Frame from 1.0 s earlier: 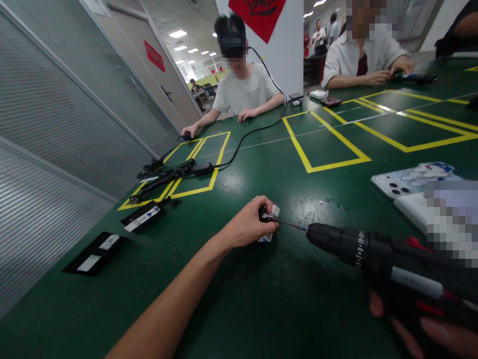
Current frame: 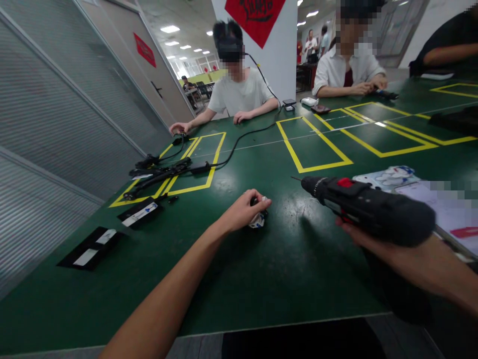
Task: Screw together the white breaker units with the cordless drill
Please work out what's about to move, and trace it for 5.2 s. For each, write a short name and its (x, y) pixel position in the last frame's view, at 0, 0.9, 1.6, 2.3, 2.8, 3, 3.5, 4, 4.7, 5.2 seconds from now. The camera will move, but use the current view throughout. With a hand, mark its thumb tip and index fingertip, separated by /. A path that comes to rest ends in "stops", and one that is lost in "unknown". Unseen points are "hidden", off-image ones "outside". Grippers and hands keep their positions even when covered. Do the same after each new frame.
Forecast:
black cordless drill: (377, 219) (306, 209) (323, 205) stops
white breaker unit with blue switch: (260, 214) (258, 210) (262, 199) (263, 195) (264, 194) (264, 193) (264, 194) (264, 194) (258, 198) (258, 200)
black plastic breaker housing: (255, 209) (253, 213) (258, 205) (260, 199) (260, 199) (262, 198) (262, 200) (262, 200) (255, 203) (256, 204)
small black clip: hidden hidden hidden hidden hidden hidden hidden hidden (227, 179) (199, 196)
left hand: (269, 202)/(262, 204) (261, 198)/(256, 200) (262, 204)/(261, 198) (263, 204)/(261, 194) (262, 204)/(264, 189) (263, 203)/(262, 192) (263, 203)/(260, 192) (263, 202)/(258, 194) (226, 184)/(231, 174) (201, 196)/(202, 189)
right hand: (351, 225)/(340, 204) (310, 200)/(296, 167) (269, 199)/(263, 197) stops

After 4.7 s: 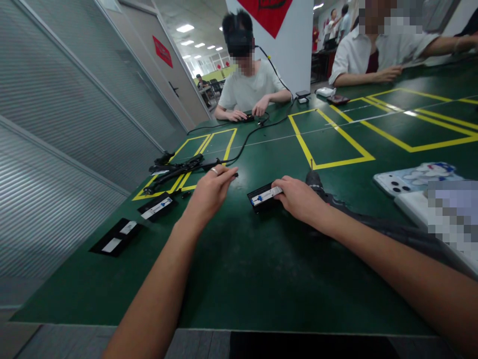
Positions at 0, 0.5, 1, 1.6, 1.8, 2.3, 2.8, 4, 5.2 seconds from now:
white breaker unit with blue switch: (267, 195) (267, 198) (266, 194) (271, 171) (268, 174) (228, 236) hidden (162, 223) (170, 226)
black plastic breaker housing: (264, 200) (264, 202) (263, 201) (187, 200) (172, 235) (181, 235) stops
small black clip: (235, 176) (209, 192) (214, 192) stops
left hand: (234, 180)/(240, 171) (212, 192)/(213, 185) (269, 214)/(269, 189) (200, 209)/(187, 197) (178, 235)/(163, 229) (233, 244)/(228, 226) unknown
right hand: (277, 195)/(274, 192) (278, 196)/(274, 192) (276, 195)/(274, 190) (280, 175)/(280, 171) (277, 177)/(278, 173) (244, 235)/(242, 223) (248, 236)/(241, 222) (251, 236)/(244, 229) (252, 238)/(248, 235)

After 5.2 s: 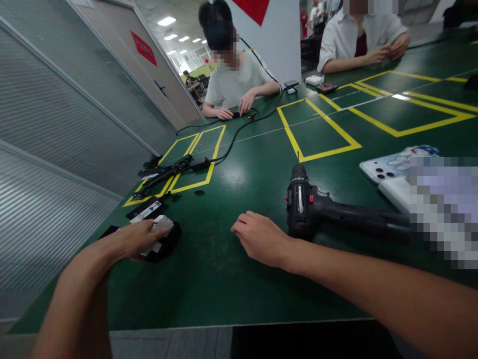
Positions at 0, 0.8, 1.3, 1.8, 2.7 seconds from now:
white breaker unit with blue switch: (158, 230) (173, 224) (182, 228) (175, 223) (165, 216)
black plastic breaker housing: (165, 241) (179, 231) (181, 221) (177, 220) (172, 217)
left hand: (169, 228)/(161, 232) (186, 226)/(181, 233) (185, 236)/(185, 219) unknown
right hand: (240, 236)/(235, 233) (201, 236)/(209, 221) (171, 228)/(190, 207) (206, 197)/(213, 194) (204, 199)/(200, 191)

